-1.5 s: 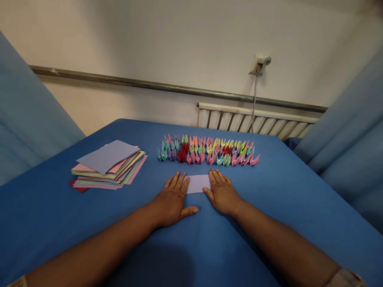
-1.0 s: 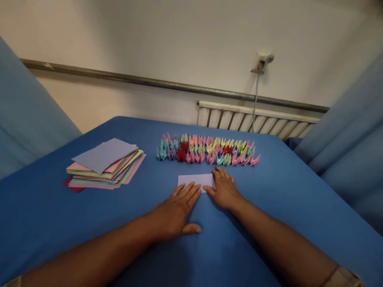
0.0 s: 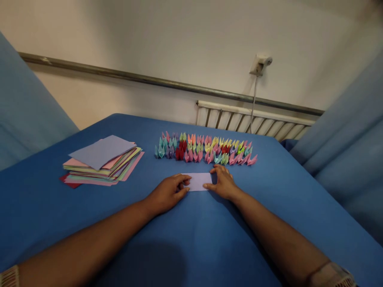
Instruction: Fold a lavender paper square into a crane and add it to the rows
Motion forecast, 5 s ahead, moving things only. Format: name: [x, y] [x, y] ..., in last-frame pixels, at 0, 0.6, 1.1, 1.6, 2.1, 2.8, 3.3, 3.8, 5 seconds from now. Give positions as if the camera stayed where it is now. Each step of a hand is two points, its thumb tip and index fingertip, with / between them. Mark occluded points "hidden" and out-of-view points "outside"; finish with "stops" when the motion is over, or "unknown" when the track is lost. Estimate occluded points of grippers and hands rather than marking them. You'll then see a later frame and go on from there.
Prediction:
lavender origami paper: [196, 182] [196, 183] [195, 182] [196, 188] [193, 188] [193, 178] [192, 177] stops
left hand: [187, 189]/[192, 180] [187, 189]/[192, 183] [187, 188]/[192, 180] [185, 190]/[191, 189] [178, 193]/[187, 177] [183, 182]/[182, 181] [182, 181]/[175, 183] [202, 213]/[201, 180] [197, 211]/[193, 179]
right hand: [205, 186]/[210, 173] [204, 188]/[209, 175] [205, 181]/[209, 177] [206, 187]/[201, 180] [205, 190]/[200, 175] [216, 173]/[209, 170] [187, 209]/[188, 184] [188, 215]/[184, 188] [189, 208]/[188, 182]

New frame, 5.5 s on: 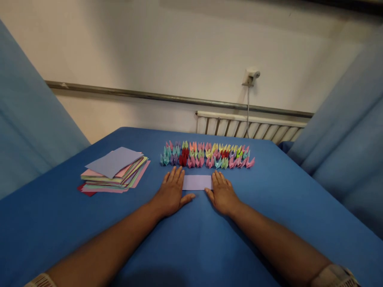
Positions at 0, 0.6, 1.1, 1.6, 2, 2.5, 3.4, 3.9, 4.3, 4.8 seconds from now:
lavender origami paper: [197, 183] [196, 183] [196, 182] [195, 181] [199, 171] [202, 170] [201, 175] [202, 176] [205, 177] [208, 181]
left hand: [196, 197]/[187, 174] [196, 211]/[192, 191] [187, 184]/[186, 172] [188, 182]/[186, 177] [195, 173]/[190, 175] [196, 174]/[195, 174] [195, 174]/[195, 174] [200, 182]/[199, 178] [201, 182]/[201, 177] [202, 184]/[198, 184]
right hand: [205, 189]/[210, 175] [199, 202]/[202, 188] [209, 182]/[210, 175] [206, 185]/[208, 174] [208, 176]/[209, 175] [213, 174]/[212, 175] [208, 181]/[208, 179] [206, 186]/[207, 182] [205, 183]/[206, 184] [203, 186]/[202, 180]

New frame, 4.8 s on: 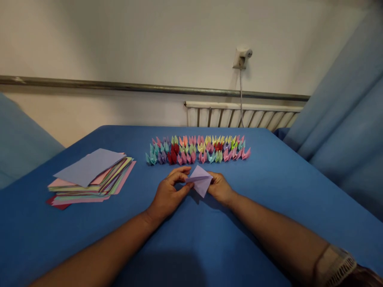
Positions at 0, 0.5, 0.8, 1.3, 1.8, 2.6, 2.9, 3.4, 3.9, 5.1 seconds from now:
lavender origami paper: [200, 180] [197, 178] [197, 177] [194, 184] [188, 185] [189, 184] [190, 184] [190, 187] stops
left hand: [193, 184]/[189, 185] [190, 180]/[185, 181] [192, 182]/[188, 178] [187, 177]/[187, 175] [184, 179]/[185, 173] [200, 204]/[199, 181] [189, 219]/[192, 187] [185, 200]/[188, 189] [183, 191]/[186, 193] [185, 191]/[182, 182]
right hand: [195, 187]/[193, 180] [197, 198]/[192, 184] [198, 182]/[198, 180] [197, 183]/[195, 184] [187, 217]/[187, 190] [189, 220]/[186, 189] [189, 219]/[189, 191] [199, 196]/[197, 191] [197, 193]/[197, 194] [195, 196]/[192, 197]

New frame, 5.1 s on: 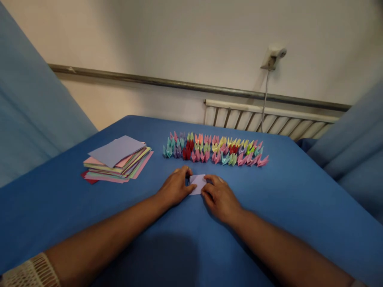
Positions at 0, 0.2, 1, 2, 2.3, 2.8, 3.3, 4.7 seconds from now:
lavender origami paper: [197, 183] [200, 180] [204, 190] stops
left hand: [195, 186]/[193, 177] [197, 181]/[197, 166] [203, 185]/[203, 165] [200, 197]/[201, 194] [200, 193]/[201, 195] [197, 190]/[198, 190] [200, 192]/[203, 190] [203, 201]/[201, 199]
right hand: [204, 193]/[202, 193] [206, 189]/[203, 188] [212, 184]/[212, 176] [210, 201]/[206, 189] [211, 197]/[208, 192] [210, 190]/[210, 188] [211, 190]/[205, 182] [210, 202]/[207, 193]

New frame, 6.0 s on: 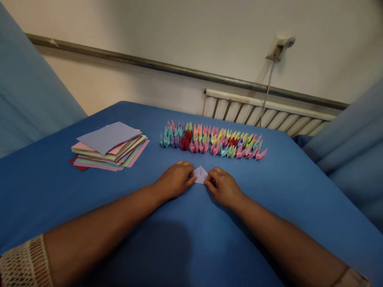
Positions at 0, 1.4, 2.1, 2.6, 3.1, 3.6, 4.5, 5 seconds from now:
left hand: [196, 178]/[192, 180] [194, 182]/[194, 177] [198, 179]/[195, 167] [199, 180]/[195, 169] [197, 178]/[198, 165] [200, 186]/[200, 173] [206, 175]/[204, 172] [203, 174]/[200, 161]
right hand: [206, 181]/[208, 184] [209, 188]/[203, 185] [205, 181]/[206, 175] [204, 182]/[208, 177] [208, 179]/[208, 178] [209, 175]/[208, 169] [209, 168]/[209, 171] [211, 175]/[212, 177]

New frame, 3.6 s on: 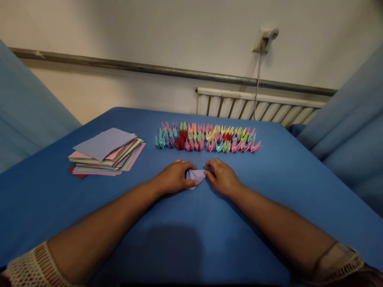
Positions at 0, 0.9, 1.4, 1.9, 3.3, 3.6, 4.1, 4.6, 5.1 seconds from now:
lavender origami paper: [197, 176] [196, 167] [202, 175] [200, 168] [199, 162] [200, 162] [200, 164] [198, 170] [199, 175]
left hand: [198, 183]/[197, 171] [202, 172]/[201, 169] [199, 171]/[196, 159] [197, 166]/[191, 173] [197, 167]/[194, 155] [198, 168]/[196, 156] [203, 175]/[197, 167] [197, 169]/[195, 165] [197, 171]/[195, 170]
right hand: [206, 172]/[205, 166] [204, 164]/[205, 167] [207, 172]/[209, 173] [202, 170]/[205, 165] [206, 165]/[205, 169] [207, 163]/[205, 169] [201, 170]/[205, 174] [204, 173]/[204, 175] [201, 172]/[201, 161]

